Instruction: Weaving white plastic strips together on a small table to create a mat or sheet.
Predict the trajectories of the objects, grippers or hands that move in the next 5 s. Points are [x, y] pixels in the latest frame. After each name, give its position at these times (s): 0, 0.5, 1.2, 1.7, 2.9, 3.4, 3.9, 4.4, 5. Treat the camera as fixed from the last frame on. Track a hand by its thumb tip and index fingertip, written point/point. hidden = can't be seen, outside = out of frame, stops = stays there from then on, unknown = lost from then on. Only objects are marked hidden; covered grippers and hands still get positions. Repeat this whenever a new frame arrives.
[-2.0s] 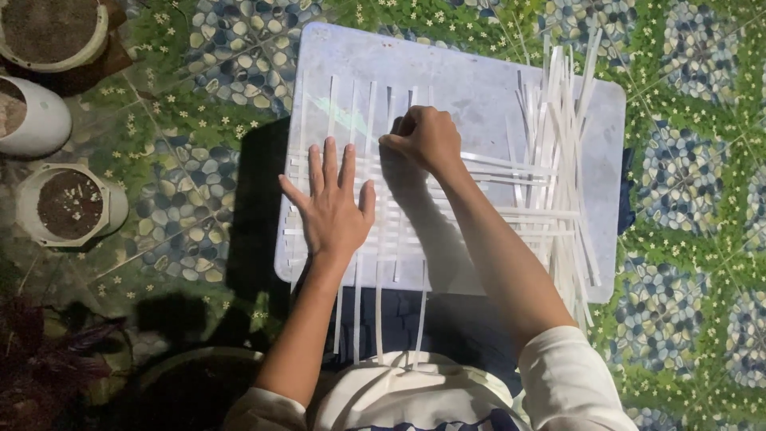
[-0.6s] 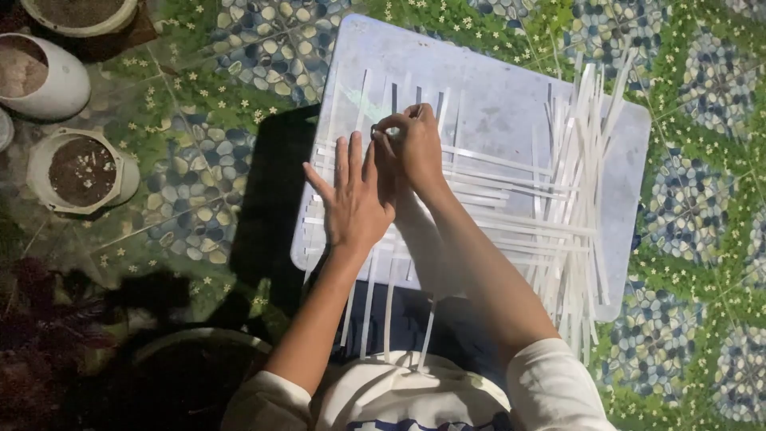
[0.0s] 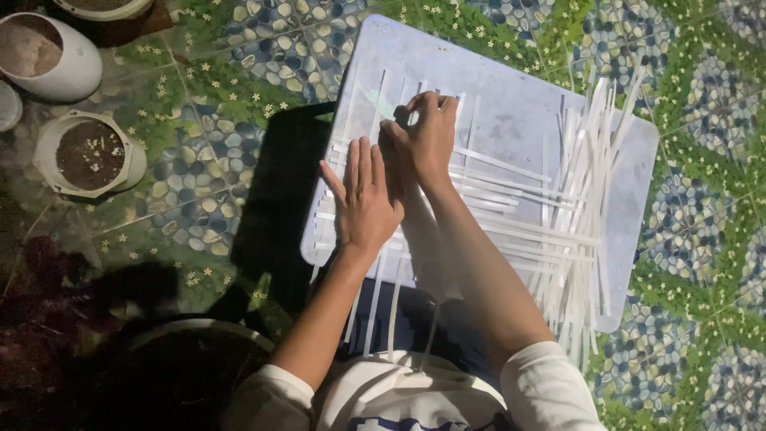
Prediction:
white plastic strip: [469, 154] [467, 151] [458, 151] [451, 143] [438, 140] [431, 153] [433, 154] [423, 154] [414, 150]
left hand: [395, 194]/[377, 149] [398, 194]/[381, 156] [394, 192]/[380, 159] [387, 189]/[379, 163] [397, 190]/[381, 158] [395, 190]/[379, 160] [395, 191]/[378, 153] [384, 177]/[374, 146] [395, 177]/[386, 144]
right hand: [386, 124]/[411, 109] [390, 125]/[390, 122] [374, 129]/[384, 115] [365, 130]/[370, 121] [384, 136]/[384, 128] [387, 160]/[383, 135] [386, 162]/[381, 139] [410, 170]/[412, 147] [412, 174]/[421, 147]

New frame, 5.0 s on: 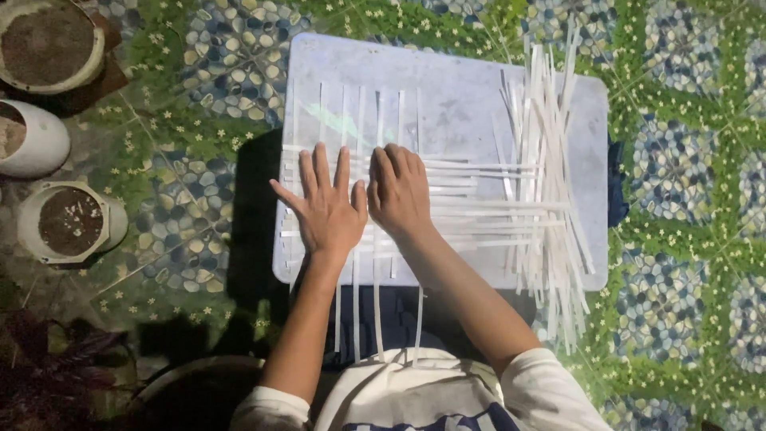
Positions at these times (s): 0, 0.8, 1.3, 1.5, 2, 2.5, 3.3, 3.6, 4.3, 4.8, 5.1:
white plastic strip: hidden hidden [559, 190] [570, 192] [639, 162] [512, 183] [499, 170] [501, 175] [496, 180] [494, 183] [501, 189]
right hand: [371, 177]/[373, 150] [518, 169]/[530, 154] [554, 186]/[559, 184] [562, 187]/[565, 186] [640, 161]/[640, 157] [529, 176]/[526, 166] [471, 167]/[462, 156] [460, 161]/[458, 154] [437, 157]/[436, 152] [433, 154]/[431, 152] [444, 149]/[440, 145]

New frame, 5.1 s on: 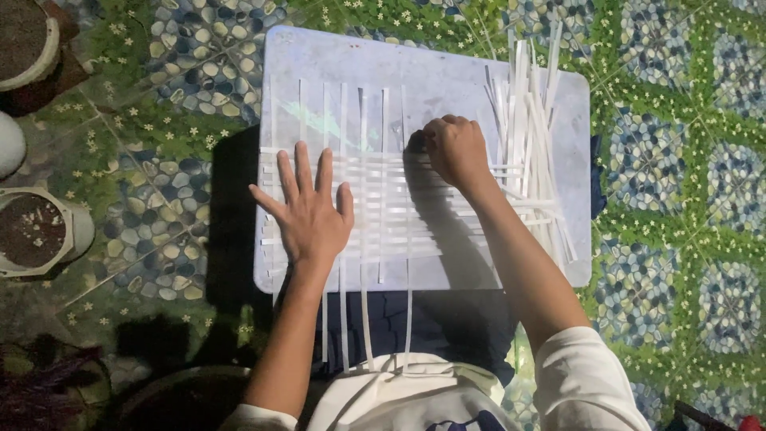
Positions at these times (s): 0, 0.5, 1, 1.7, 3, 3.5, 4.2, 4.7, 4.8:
white plastic strip: [491, 180] [507, 143] [534, 140] [479, 147] [464, 153] [459, 149] [445, 154] [422, 144] [420, 144]
right hand: [433, 140]/[429, 136] [464, 125]/[457, 115] [442, 142]/[434, 135] [424, 150]/[416, 145] [388, 146]/[397, 144] [383, 143]/[406, 125] [383, 129]/[376, 126] [378, 140]/[373, 125] [372, 144]/[368, 123]

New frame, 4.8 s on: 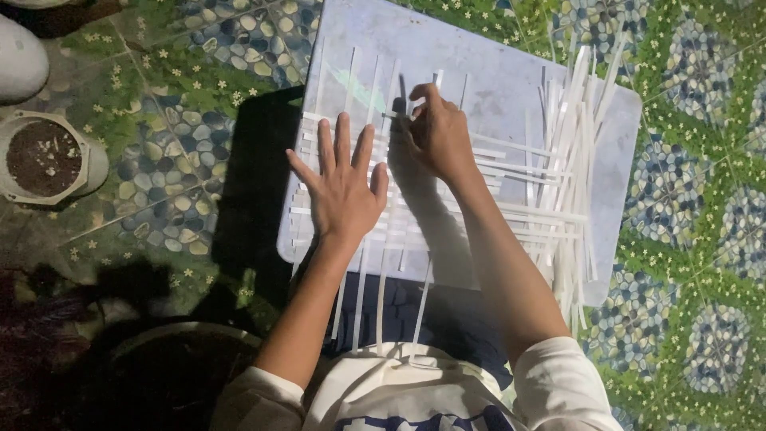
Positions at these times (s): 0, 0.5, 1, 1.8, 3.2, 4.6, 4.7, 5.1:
white plastic strip: [468, 134] [465, 140] [464, 139] [460, 130] [457, 133] [451, 114] [447, 117] [444, 124]
left hand: [381, 166]/[370, 130] [380, 166]/[357, 125] [379, 164]/[347, 124] [384, 164]/[351, 124] [384, 163]/[350, 123] [386, 176]/[356, 124] [387, 176]/[355, 124] [384, 176]/[357, 143]
right hand: [413, 125]/[416, 103] [385, 117]/[407, 105] [387, 115]/[399, 91] [400, 85]/[388, 55] [390, 107]/[395, 107] [371, 126]/[368, 103] [359, 116]/[363, 102] [354, 107]/[360, 100]

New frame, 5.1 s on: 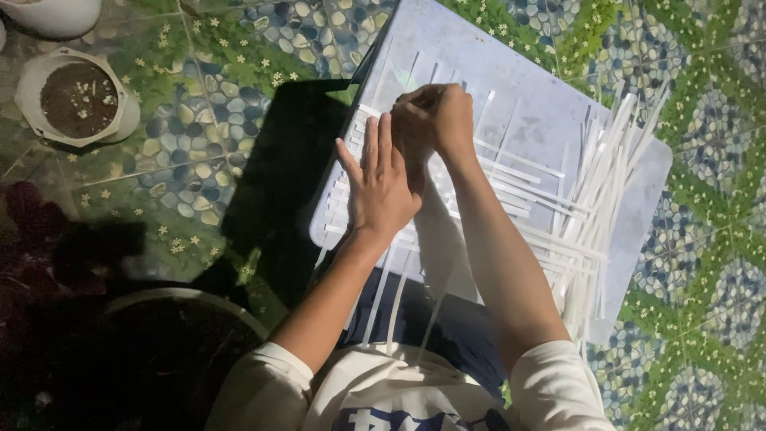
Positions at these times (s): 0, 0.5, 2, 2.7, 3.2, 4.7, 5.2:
white plastic strip: [485, 144] [471, 135] [471, 135] [471, 135] [471, 135] [453, 135] [451, 139]
left hand: [414, 182]/[395, 144] [400, 178]/[390, 148] [422, 173]/[396, 126] [421, 175]/[394, 127] [421, 168]/[393, 124] [420, 176]/[400, 141] [421, 173]/[397, 141]
right hand: [401, 109]/[409, 104] [397, 89]/[404, 37] [408, 88]/[397, 15] [393, 88]/[401, 54] [382, 90]/[404, 21] [396, 118]/[392, 107] [402, 118]/[398, 111]

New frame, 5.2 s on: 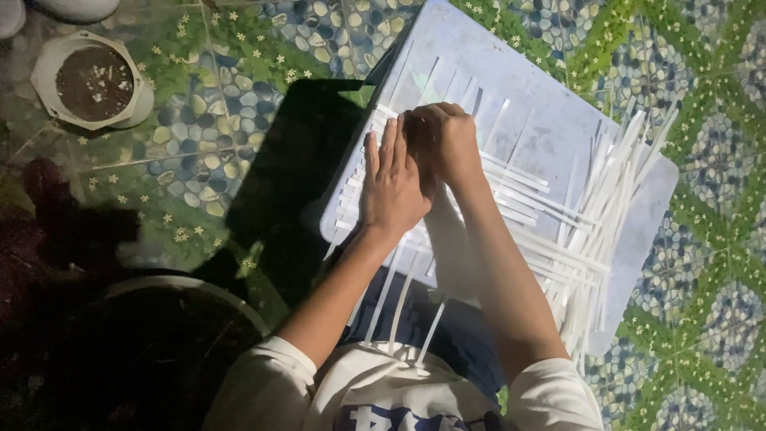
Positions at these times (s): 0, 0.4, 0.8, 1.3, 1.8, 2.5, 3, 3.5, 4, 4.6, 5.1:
white plastic strip: hidden hidden hidden hidden hidden [590, 278] [584, 262] [580, 273] [581, 286] [545, 260] [544, 239]
left hand: [432, 178]/[411, 145] [431, 178]/[411, 137] [428, 172]/[420, 127] [426, 164]/[422, 127] [425, 165]/[422, 125] [434, 168]/[430, 126] [432, 171]/[426, 129] [425, 174]/[423, 133] [425, 171]/[420, 132] [421, 177]/[419, 140] [421, 178]/[418, 141]
right hand: [418, 123]/[415, 116] [415, 146]/[417, 120] [433, 146]/[437, 129] [430, 150]/[436, 129] [478, 157]/[486, 137] [594, 271]/[599, 268] [586, 255]/[589, 253] [588, 269]/[588, 268] [591, 289]/[590, 289] [551, 266]/[553, 261] [547, 248]/[545, 246]

